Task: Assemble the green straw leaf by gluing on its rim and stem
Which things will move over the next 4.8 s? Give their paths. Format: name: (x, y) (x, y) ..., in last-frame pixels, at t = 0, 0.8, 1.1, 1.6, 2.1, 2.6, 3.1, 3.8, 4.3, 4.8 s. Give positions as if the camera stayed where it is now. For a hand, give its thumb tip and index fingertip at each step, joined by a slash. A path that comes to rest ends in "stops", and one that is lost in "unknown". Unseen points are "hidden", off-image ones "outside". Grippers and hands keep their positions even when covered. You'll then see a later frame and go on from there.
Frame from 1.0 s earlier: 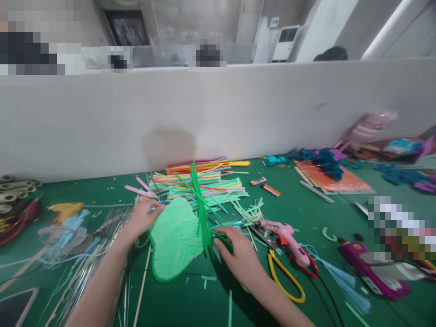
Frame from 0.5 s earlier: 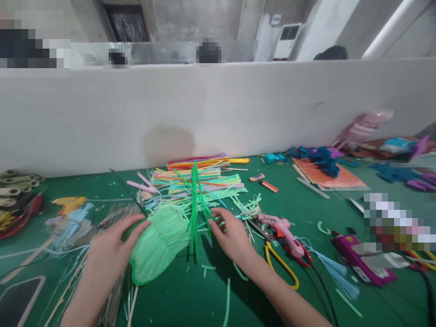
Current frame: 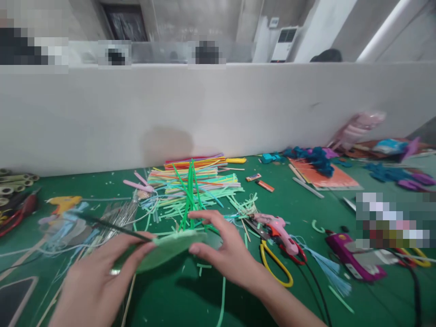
light green pipe-cleaner leaf with dark stem: (170, 248) (217, 252) (218, 251) (218, 254) (214, 252) (214, 254) (278, 269) (284, 272) (275, 263) (215, 235)
pink hot glue gun: (277, 228) (277, 228) (277, 227) (276, 226) (286, 213) (285, 200) (289, 198) (274, 203) (309, 199) (284, 215)
left hand: (148, 247)/(150, 242) (219, 245)/(214, 240) (212, 246)/(206, 245) (214, 257)/(209, 252) (208, 249)/(200, 247) (208, 245)/(202, 244) (245, 232)/(244, 231) (262, 235)/(257, 236) (261, 227)/(253, 232) (214, 228)/(206, 227)
right hand: (187, 246)/(189, 219) (219, 242)/(219, 240) (248, 219)/(240, 209) (274, 233)/(285, 234) (284, 220)/(290, 222) (281, 201)/(274, 211) (281, 207)/(293, 221) (266, 213)/(277, 227) (297, 206)/(302, 218) (282, 224)/(307, 243)

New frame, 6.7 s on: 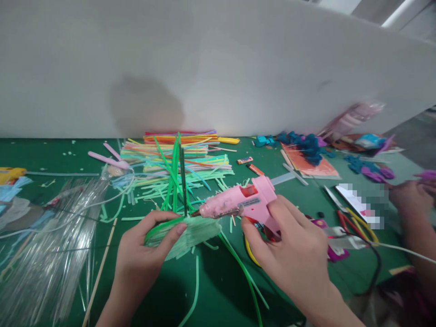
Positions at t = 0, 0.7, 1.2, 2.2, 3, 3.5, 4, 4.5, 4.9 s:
pink hot glue gun: (245, 202) (250, 202) (255, 200) (256, 200) (269, 200) (272, 198) (263, 201) (262, 202) (268, 203)
left hand: (182, 223)/(175, 221) (183, 222)/(176, 220) (183, 222)/(176, 221) (183, 222)/(176, 221) (183, 222)/(174, 219) (181, 221)/(173, 220) (176, 222)/(165, 220) stops
right hand: (252, 213)/(262, 226) (257, 213)/(266, 229) (261, 213)/(270, 227) (266, 212)/(272, 227) (278, 213)/(293, 233) (281, 212)/(295, 232) (268, 213)/(285, 227) (271, 214)/(284, 228) (279, 218)/(293, 235)

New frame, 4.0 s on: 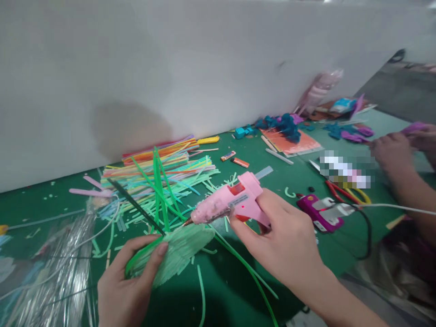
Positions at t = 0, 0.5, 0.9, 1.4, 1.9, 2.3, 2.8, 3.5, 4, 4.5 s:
light green pipe-cleaner leaf with dark stem: (175, 251) (174, 252) (174, 253) (173, 254) (169, 257) (167, 259) (166, 259) (166, 262) (162, 263) (158, 263)
pink hot glue gun: (234, 201) (234, 201) (239, 202) (241, 202) (236, 203) (230, 205) (236, 206) (231, 212) (235, 208) (225, 209)
left hand: (160, 242)/(151, 243) (159, 244)/(151, 246) (160, 245)/(149, 246) (156, 247)/(143, 247) (146, 252)/(132, 252) (146, 252)/(133, 254) (142, 255)/(131, 257) (146, 262)/(128, 262) (141, 264)/(125, 265) (132, 264)/(116, 268)
right hand: (241, 211)/(256, 222) (245, 211)/(256, 223) (252, 213)/(264, 228) (253, 215)/(268, 228) (246, 215)/(265, 233) (240, 216)/(257, 234) (244, 216)/(265, 235) (238, 223)/(260, 242) (237, 221)/(258, 241) (230, 221)/(247, 238)

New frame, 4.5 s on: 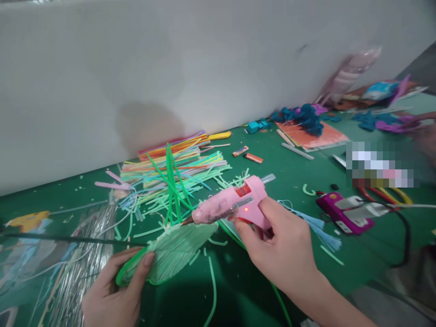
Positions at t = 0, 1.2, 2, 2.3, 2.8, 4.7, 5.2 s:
light green pipe-cleaner leaf with dark stem: (172, 251) (170, 251) (165, 253) (161, 257) (154, 266) (168, 264) hidden
pink hot glue gun: (236, 203) (230, 202) (227, 204) (225, 206) (208, 217) (270, 170) (266, 188)
left hand: (149, 250)/(136, 252) (145, 251)/(133, 255) (137, 257)/(126, 263) (132, 264)/(119, 273) (130, 274)/(109, 288) (138, 268)/(125, 273) unknown
right hand: (241, 215)/(259, 232) (235, 214)/(246, 226) (235, 216)/(247, 230) (234, 219)/(247, 233) (218, 227)/(232, 241) (265, 177)/(273, 177) (214, 183)/(219, 182)

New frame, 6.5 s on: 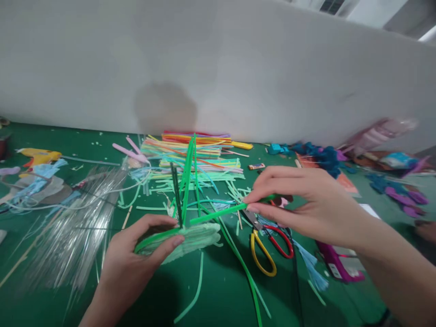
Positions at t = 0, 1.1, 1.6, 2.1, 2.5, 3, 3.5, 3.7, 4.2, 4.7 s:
bright green pipe cleaner: (242, 206) (234, 215) (235, 214) (235, 220) (236, 222) (236, 218) (232, 226) (231, 228) (228, 224) (226, 221)
left hand: (181, 233)/(171, 227) (180, 233)/(172, 225) (179, 233)/(172, 227) (180, 234)/(178, 231) (180, 231)/(180, 235) (181, 229)/(176, 224) (182, 232)/(181, 237) (181, 233)/(181, 240) (170, 236)/(166, 239) (170, 233)/(165, 234)
right hand: (252, 208)/(249, 209) (241, 213)/(237, 216) (242, 213)/(239, 217) (243, 221)/(239, 225) (244, 223)/(241, 226) (242, 221)/(236, 221) (249, 232)/(234, 231) (248, 233)/(233, 234) (243, 227)/(232, 225) (237, 224)/(227, 222)

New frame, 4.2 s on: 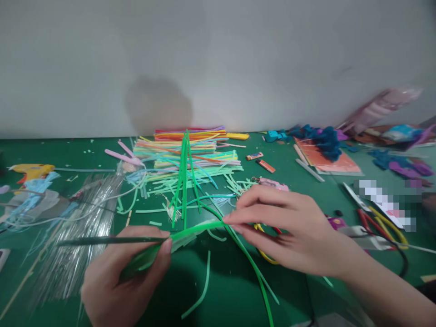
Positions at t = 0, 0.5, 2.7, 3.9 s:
light green pipe-cleaner leaf with dark stem: (176, 243) (178, 240) (153, 242) (147, 241)
bright green pipe cleaner: (221, 223) (220, 220) (190, 210) (179, 215)
right hand: (239, 225)/(227, 223) (233, 221)/(222, 221) (212, 210)/(196, 209) (202, 215)/(182, 213)

